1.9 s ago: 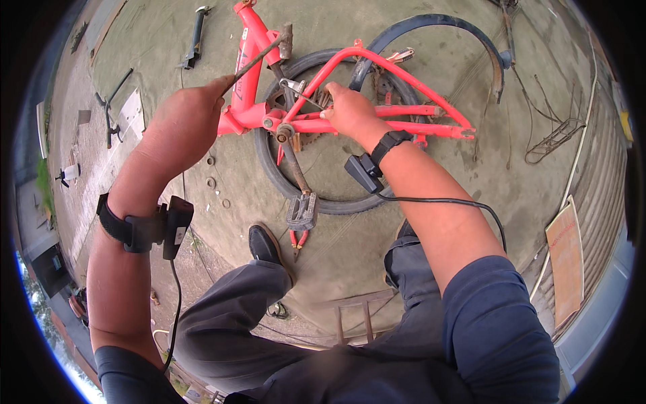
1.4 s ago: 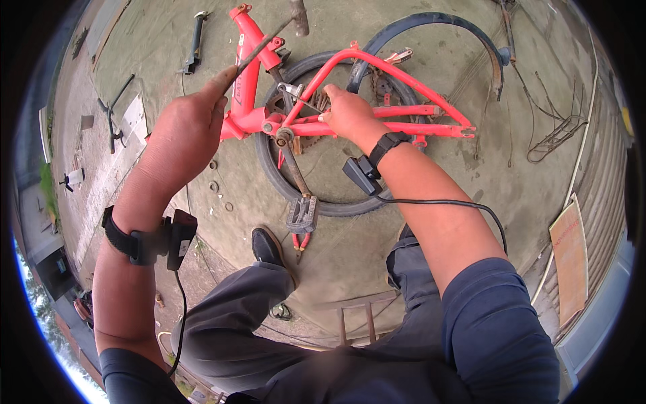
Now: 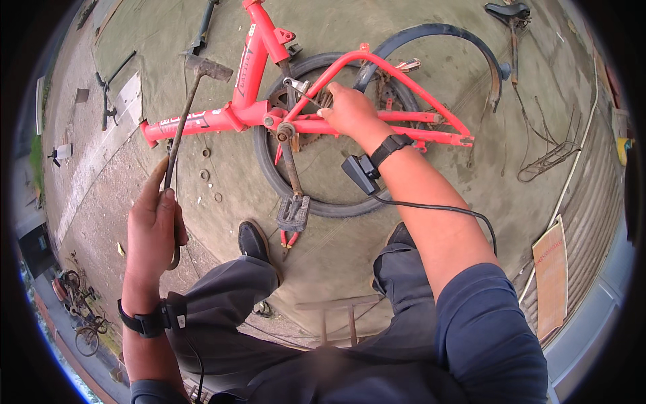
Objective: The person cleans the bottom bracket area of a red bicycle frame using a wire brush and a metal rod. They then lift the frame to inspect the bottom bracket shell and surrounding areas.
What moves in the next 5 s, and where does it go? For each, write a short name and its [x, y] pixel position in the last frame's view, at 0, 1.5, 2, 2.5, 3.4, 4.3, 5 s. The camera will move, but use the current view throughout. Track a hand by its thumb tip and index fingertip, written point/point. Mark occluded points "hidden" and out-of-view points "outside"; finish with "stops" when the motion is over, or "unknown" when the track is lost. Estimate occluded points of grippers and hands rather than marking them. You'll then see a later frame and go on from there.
hammer with metal rod handle: [179, 136] [167, 192] [169, 190] [173, 187] [176, 186] [179, 186] [182, 187]
dark metal hex key: [310, 99] [315, 84] [350, 109] [353, 112] [356, 110] [363, 79] [355, 74]
left hand: [170, 190]/[170, 160] [169, 243]/[166, 218] [171, 243]/[168, 218] [173, 242]/[170, 216] [176, 240]/[172, 215] [179, 243]/[175, 216] [182, 242]/[177, 216]
right hand: [323, 111]/[332, 94] [314, 93]/[318, 88] [359, 94]/[361, 97] [363, 103]/[364, 103] [370, 102]/[372, 103] [352, 88]/[359, 76] [347, 82]/[354, 76]

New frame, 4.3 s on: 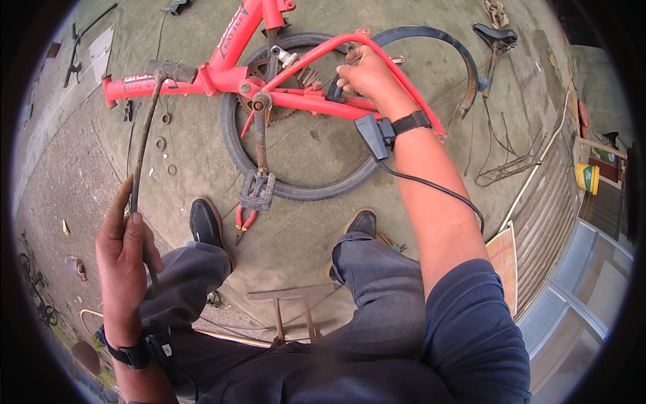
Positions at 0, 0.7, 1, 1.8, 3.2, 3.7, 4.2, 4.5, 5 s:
hammer with metal rod handle: [141, 143] [144, 144] [149, 145] [211, 149] [274, 125] [295, 100] [287, 99] [288, 96] [283, 80]
dark metal hex key: [350, 64] [343, 57] [331, 66] [319, 87] [327, 81] [322, 84] [319, 86] stops
left hand: [133, 214]/[131, 181] [137, 212]/[133, 180] [140, 215]/[137, 183] [202, 213]/[198, 180] [249, 161]/[247, 150] [293, 135]/[291, 122] [286, 134]/[284, 121] [289, 131]/[287, 120] [289, 112]/[290, 102]
right hand: [338, 70]/[346, 60] [333, 64]/[340, 59] [321, 78]/[323, 75] [318, 86]/[321, 84] [324, 76]/[328, 85] [317, 85]/[319, 91] unknown

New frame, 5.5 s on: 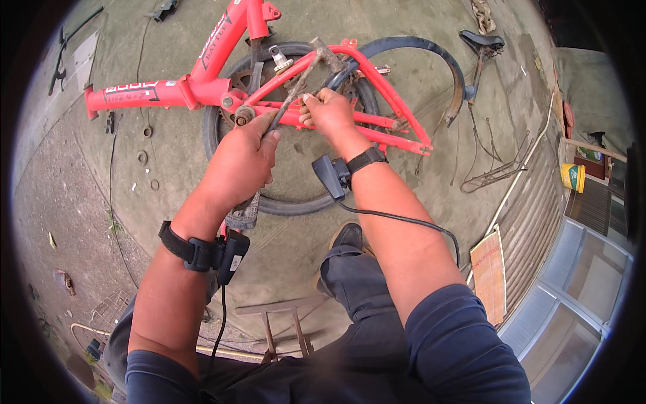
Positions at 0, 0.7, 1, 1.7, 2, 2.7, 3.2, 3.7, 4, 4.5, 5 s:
hammer with metal rod handle: [285, 105] [289, 94] [276, 99] [240, 115] [242, 121] [296, 121] [286, 101] [238, 103] [222, 113] [221, 115] [233, 127]
dark metal hex key: [303, 98] [302, 98] [303, 99] [328, 108] [328, 111] [334, 112] [332, 116] [324, 112] [324, 107] [325, 101] [321, 87]
coil spring shock absorber: [290, 78] [300, 76] [308, 75] [308, 76] [316, 75] [320, 79] stops
left hand: [278, 134]/[278, 119] [278, 126]/[278, 114] [263, 129]/[266, 114] [228, 156]/[228, 140] [231, 162]/[230, 144] [270, 151]/[275, 126] [258, 138]/[266, 112] [218, 147]/[220, 122] [207, 162]/[206, 139] [205, 165]/[204, 143] [217, 178]/[215, 155]
right hand: [303, 95]/[305, 104] [306, 96]/[300, 104] [309, 96]/[305, 103] [342, 108]/[353, 107] [341, 116]/[351, 117] [352, 123]/[349, 115] [345, 126]/[348, 120] [345, 118]/[342, 113] [348, 109]/[343, 104] [349, 95]/[344, 93] [348, 78]/[338, 77]

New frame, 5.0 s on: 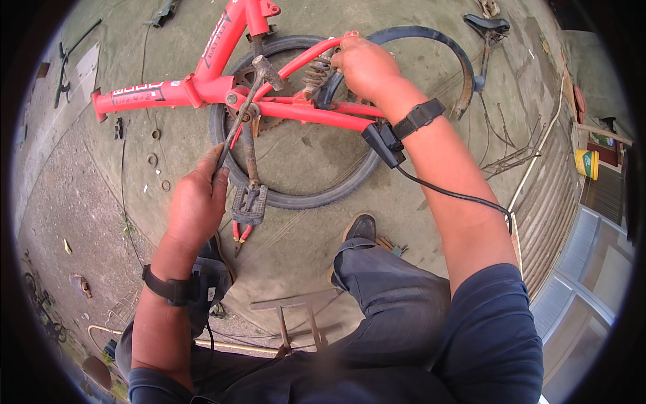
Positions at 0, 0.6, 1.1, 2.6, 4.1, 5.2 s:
hammer with metal rod handle: [237, 123] [249, 133] [250, 139] [251, 134] [276, 73] [262, 53]
dark metal hex key: [325, 78] [324, 73] [330, 73] [312, 93] stops
left hand: [224, 174]/[221, 152] [237, 185]/[233, 163] [239, 186]/[235, 164] [244, 182]/[242, 161] [267, 118]/[266, 91] [265, 116]/[263, 84]
right hand: [351, 68]/[341, 67] [337, 58]/[337, 59] [338, 70]/[335, 59] [309, 94]/[312, 100] [307, 92]/[307, 102] [308, 92]/[307, 101]

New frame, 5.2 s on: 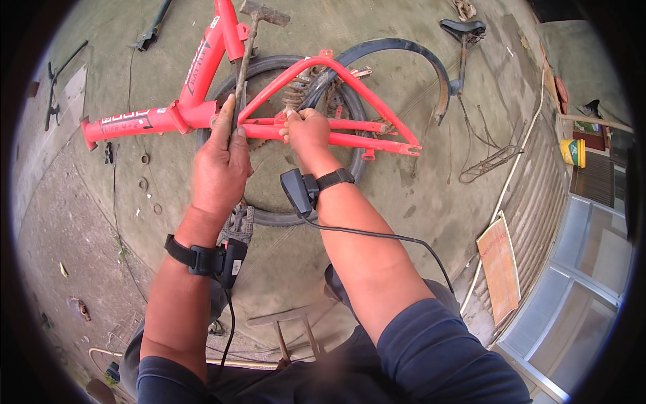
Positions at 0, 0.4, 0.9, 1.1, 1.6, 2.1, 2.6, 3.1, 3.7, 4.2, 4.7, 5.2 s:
hammer with metal rod handle: [241, 79] [273, 121] [219, 91] [136, 135] [157, 221] [179, 212] stops
dark metal hex key: [289, 112] [290, 113] [289, 111] [289, 111] [292, 110] [294, 100] [284, 87] [277, 86] [274, 90] [308, 158] [378, 238] [405, 219]
coil spring shock absorber: [298, 89] [298, 91] [296, 89] [297, 90] [299, 90] [287, 89] [272, 93] [267, 95] stops
left hand: [248, 141]/[244, 110] [261, 154]/[264, 122] [214, 147]/[206, 116] [154, 172]/[140, 155] [172, 232]/[161, 227] [195, 231]/[182, 226] [194, 226]/[183, 218] [197, 225]/[189, 218] [197, 220]/[191, 214] [197, 216]/[191, 207] [167, 204]/[162, 189] [185, 300]/[175, 274]
right hand: [289, 112]/[288, 121] [287, 112]/[287, 122] [287, 110]/[287, 120] [287, 110]/[288, 121] [291, 109]/[291, 118] [289, 107]/[294, 115] [282, 113]/[290, 114] [289, 115]/[291, 110] [281, 115]/[287, 110] [333, 161]/[335, 156] [392, 243]/[392, 239] [422, 219]/[424, 216]

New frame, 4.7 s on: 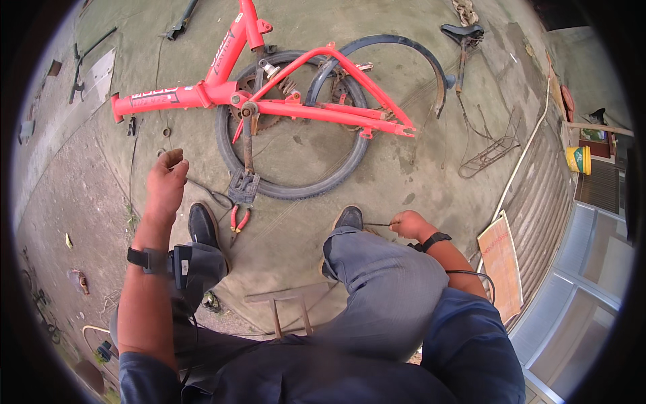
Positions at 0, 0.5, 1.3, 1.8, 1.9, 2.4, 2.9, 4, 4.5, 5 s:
dark metal hex key: [378, 224] [402, 199] [254, 256] [234, 254] [233, 256] [233, 260] [234, 262] [237, 264] [230, 265] [224, 255]
left hand: [185, 161]/[181, 151] [187, 228]/[183, 208] [233, 262]/[242, 263] [205, 247]/[218, 240] [203, 245]/[218, 240] [205, 244]/[221, 243] [206, 243]/[222, 243] [210, 241]/[223, 242] [202, 239]/[216, 240] [199, 226]/[205, 216]
right hand: [391, 229]/[392, 226] [417, 198]/[420, 197] [269, 256]/[266, 246] [264, 268]/[261, 259] [261, 273]/[259, 264] [264, 282]/[260, 271] [262, 285]/[261, 274] [262, 287]/[262, 277] [255, 290]/[256, 278] [251, 286]/[254, 275]

